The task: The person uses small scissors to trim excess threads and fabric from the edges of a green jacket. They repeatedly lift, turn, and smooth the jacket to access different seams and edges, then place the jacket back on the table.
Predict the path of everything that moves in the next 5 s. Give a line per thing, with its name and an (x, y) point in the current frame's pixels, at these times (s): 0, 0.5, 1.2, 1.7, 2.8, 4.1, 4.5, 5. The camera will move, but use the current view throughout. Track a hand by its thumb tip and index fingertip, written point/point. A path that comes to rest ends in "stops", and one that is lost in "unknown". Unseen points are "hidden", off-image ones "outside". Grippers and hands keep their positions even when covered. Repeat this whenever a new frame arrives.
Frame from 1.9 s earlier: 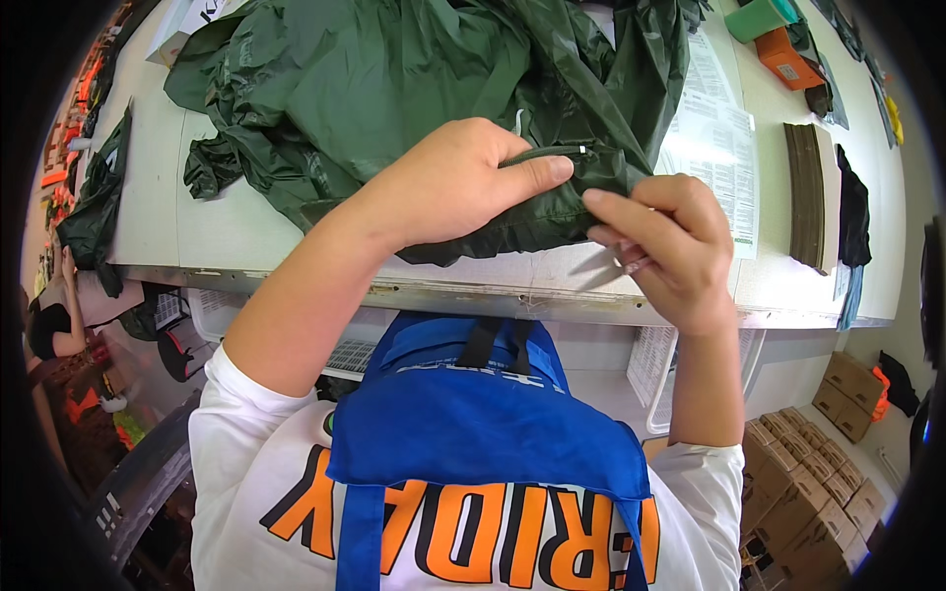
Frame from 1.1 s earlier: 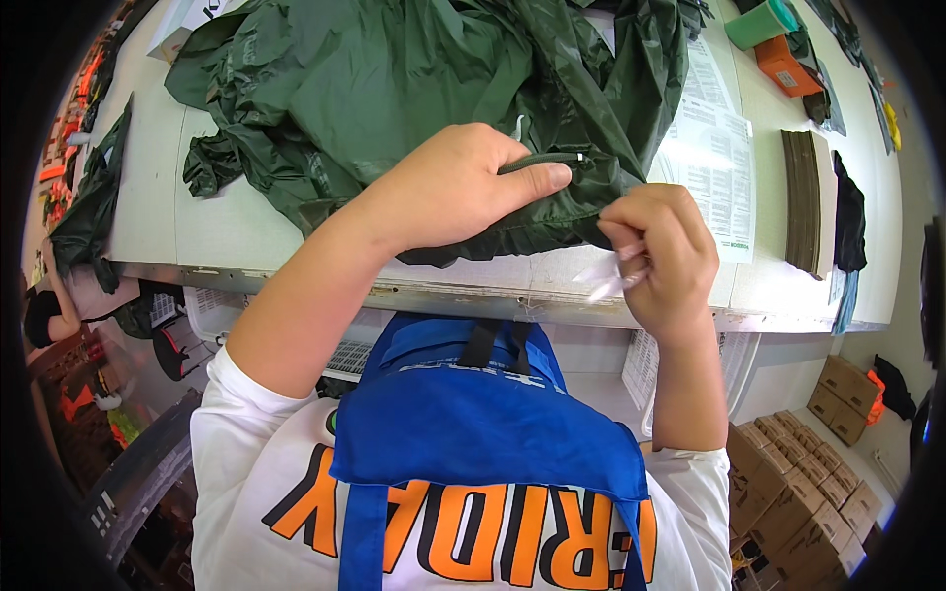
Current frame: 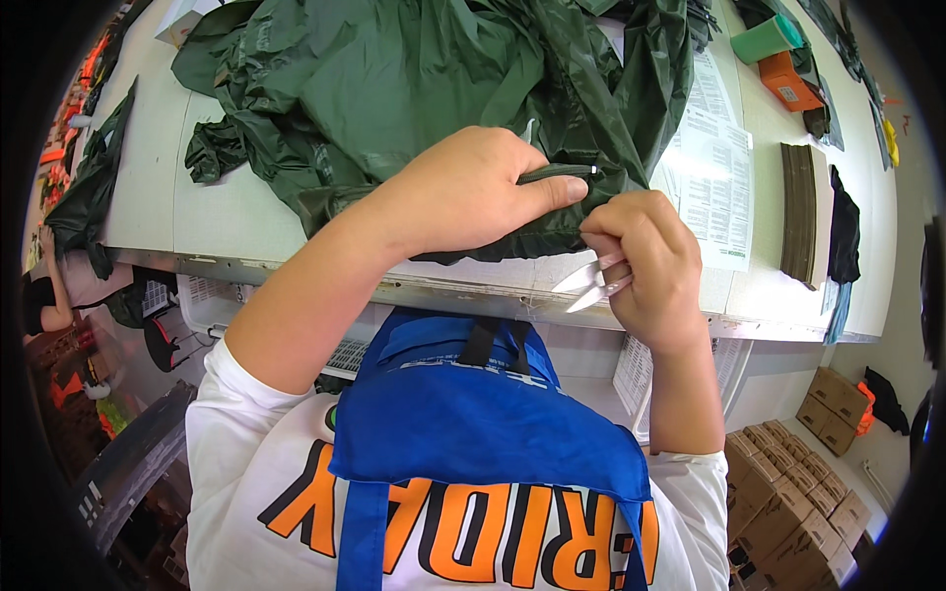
dark green jacket: (451, 98) (444, 98) (435, 102) (423, 108) (384, 119) (402, 106) (402, 105) (386, 99)
small thread scissors: (600, 278) (561, 291) (586, 235) (612, 225) (491, 266) (524, 240) (532, 237) (593, 199)
left hand: (578, 191)/(506, 210) (581, 188)/(508, 203) (584, 184)/(515, 209) (568, 204)/(520, 219) (372, 242)/(424, 215) (369, 260)/(423, 230) (368, 261)/(423, 231) (383, 220)/(422, 193)
right hand: (606, 245)/(596, 229) (573, 262)/(567, 236) (593, 258)/(603, 222) (573, 231)/(584, 193) (495, 244)/(466, 219) (516, 266)/(533, 221) (515, 262)/(534, 223) (547, 224)/(554, 184)

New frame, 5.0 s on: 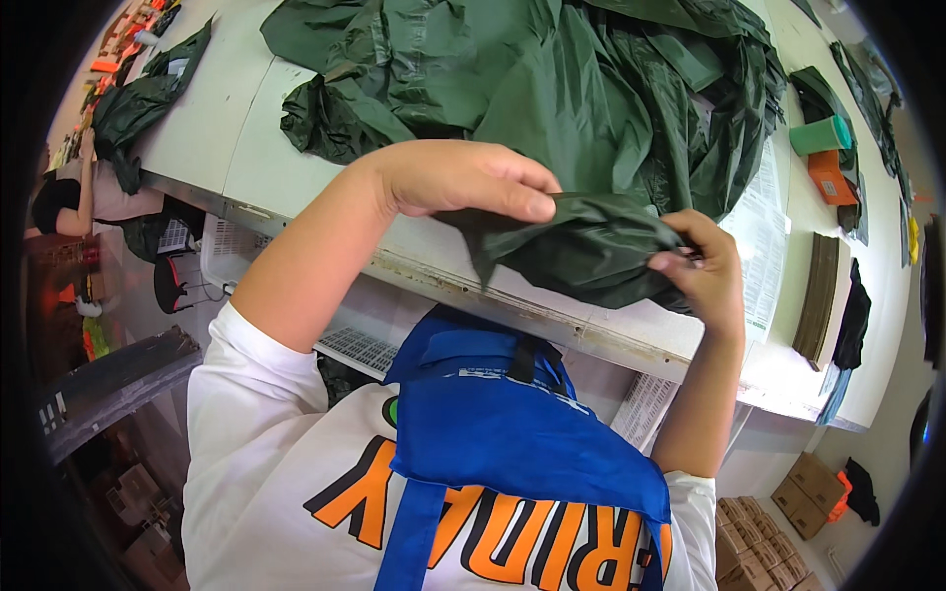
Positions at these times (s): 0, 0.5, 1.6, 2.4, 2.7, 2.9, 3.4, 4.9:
dark green jacket: (547, 118) (524, 117) (471, 143) (463, 142) (473, 144) (466, 147) (473, 149) (466, 147)
small thread scissors: (686, 254) (701, 317) (512, 312) (516, 254) (543, 226) (539, 261) (496, 288) (506, 264)
left hand: (541, 224)/(552, 210) (475, 236)/(522, 246) (419, 253)/(439, 230) (453, 286)/(409, 206) (441, 303)/(441, 256) (433, 304)/(428, 251) (434, 309)/(427, 251) (430, 313)/(424, 258)
right hand: (645, 265)/(657, 234) (663, 293)/(696, 283) (478, 304)/(466, 263) (472, 266)/(469, 269) (550, 217)/(515, 219) (537, 269)/(539, 247) (485, 313)/(491, 271) (469, 266)/(460, 255)

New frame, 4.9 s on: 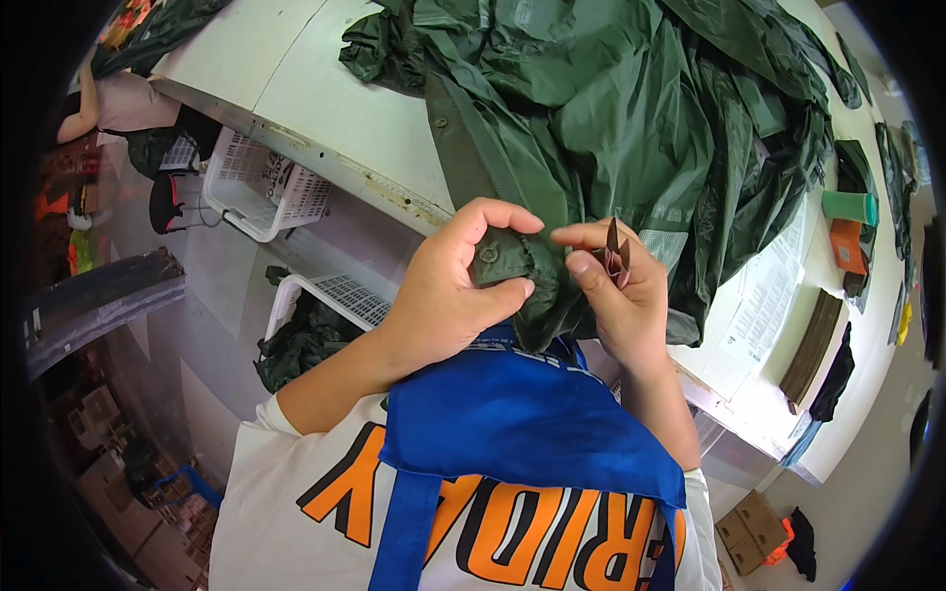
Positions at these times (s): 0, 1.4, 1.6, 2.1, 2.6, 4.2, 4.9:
dark green jacket: (606, 133) (618, 130) (621, 127) (617, 139) (613, 158) (615, 157) (605, 143)
small thread scissors: (613, 257) (667, 239) (636, 268) (629, 344) (594, 318) (605, 296) (625, 272)
left hand: (525, 289)/(532, 230) (525, 279)/(508, 215) (519, 285)/(504, 220) (525, 309)/(516, 238) (492, 330)/(508, 256) (496, 326)/(513, 244) (515, 321)/(524, 248)
right hand: (576, 250)/(566, 236) (655, 250)/(648, 241) (617, 282)/(628, 256) (608, 357)/(613, 326) (581, 340)/(592, 303) (576, 318)/(593, 288) (581, 325)/(606, 251)

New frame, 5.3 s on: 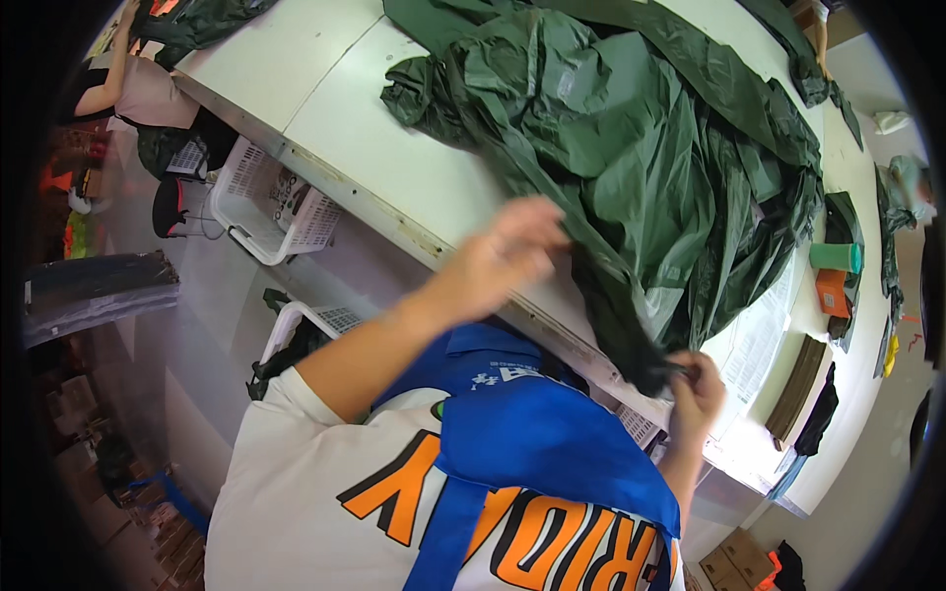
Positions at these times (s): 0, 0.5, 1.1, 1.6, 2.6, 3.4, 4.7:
dark green jacket: (621, 170) (594, 145) (595, 122) (590, 131) (581, 128) (577, 146) (660, 195)
small thread scissors: (686, 375) (838, 429) hidden hidden (678, 227) (656, 231) hidden
left hand: (548, 272)/(548, 208) (430, 139)/(431, 122) (515, 237)/(517, 169) (535, 201)/(558, 202) (523, 261)/(542, 246) (460, 125)/(461, 137) (628, 237)/(626, 181)
right hand: (670, 379)/(676, 357) (838, 406)/(840, 403) (651, 233)/(631, 227) (653, 229)/(634, 221) (618, 229)/(643, 232) (647, 241)/(656, 230) (691, 250)/(703, 223)

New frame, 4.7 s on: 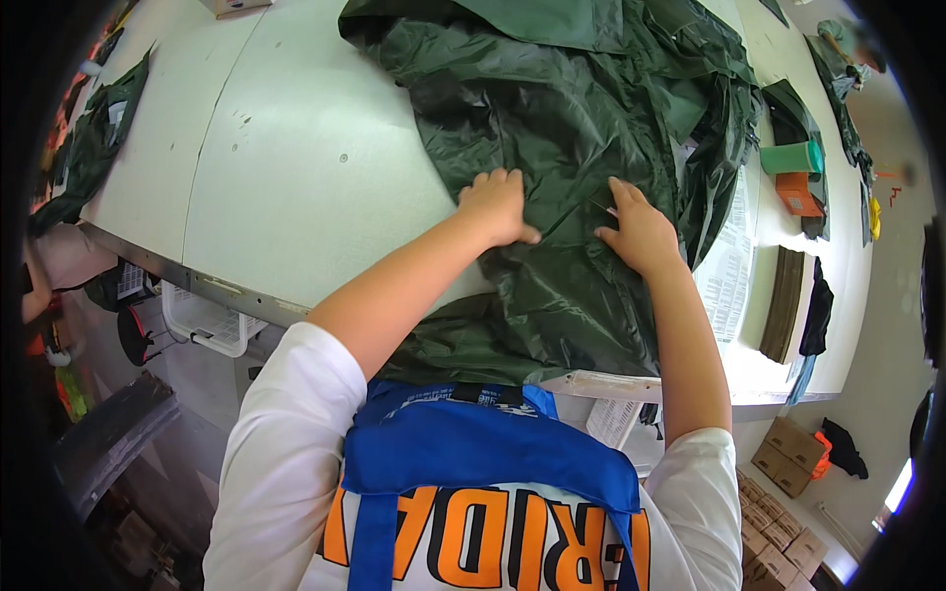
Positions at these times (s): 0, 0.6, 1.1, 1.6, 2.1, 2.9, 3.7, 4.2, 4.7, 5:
dark green jacket: (554, 177) (550, 201) (527, 208) (493, 211) (453, 185) (428, 183) (404, 189) (358, 210) (342, 215) (347, 209)
small thread scissors: hidden (675, 333) (640, 349) (684, 202) (695, 110) (623, 190) (683, 234) (461, 140) (598, 150) (627, 131)
left hand: (532, 239)/(513, 173) (497, 326)/(503, 317) (437, 324)/(446, 312) (512, 211)/(530, 155) (177, 87)/(164, 71) (406, 120)/(411, 106) (444, 155)/(434, 128) (406, 238)/(392, 197) (357, 271)/(322, 220) (321, 260)/(307, 216)
right hand: (608, 228)/(616, 190) (652, 316)/(655, 315) (622, 330)/(619, 318) (666, 185)/(669, 179) (685, 105)/(672, 97) (610, 189)/(623, 178) (664, 229)/(665, 219) (445, 155)/(441, 139) (549, 167)/(540, 154) (589, 139)/(569, 133)

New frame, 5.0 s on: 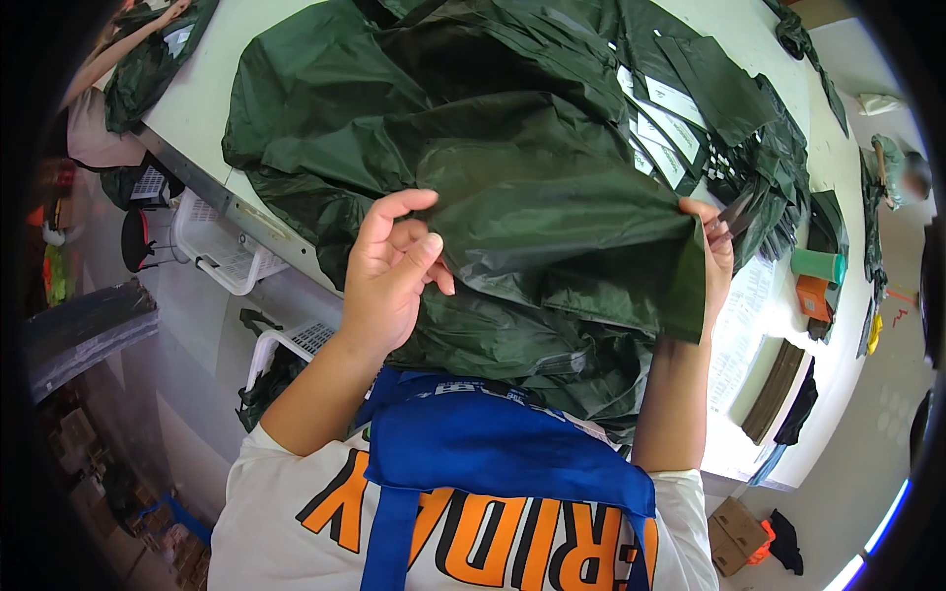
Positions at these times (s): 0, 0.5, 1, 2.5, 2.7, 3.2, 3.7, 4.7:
dark green jacket: (473, 199) (459, 214) (498, 222) (473, 221) (461, 217) (453, 222) (453, 215) (448, 209)
small thread scissors: (724, 222) (679, 252) (815, 187) (731, 295) (652, 331) (633, 337) (508, 187) (571, 174)
left hand: (434, 240)/(426, 191) (409, 253)/(403, 205) (447, 224)/(413, 136) (371, 199)/(381, 174) (392, 234)/(397, 220) (439, 222)/(438, 186) (446, 234)/(449, 218) (498, 143)/(501, 150)
right hand: (692, 217)/(678, 206) (686, 260)/(648, 228) (786, 165)/(789, 189) (714, 291)/(709, 288) (645, 339)/(634, 330) (627, 350)/(611, 341) (527, 196)/(512, 175) (563, 186)/(572, 168)

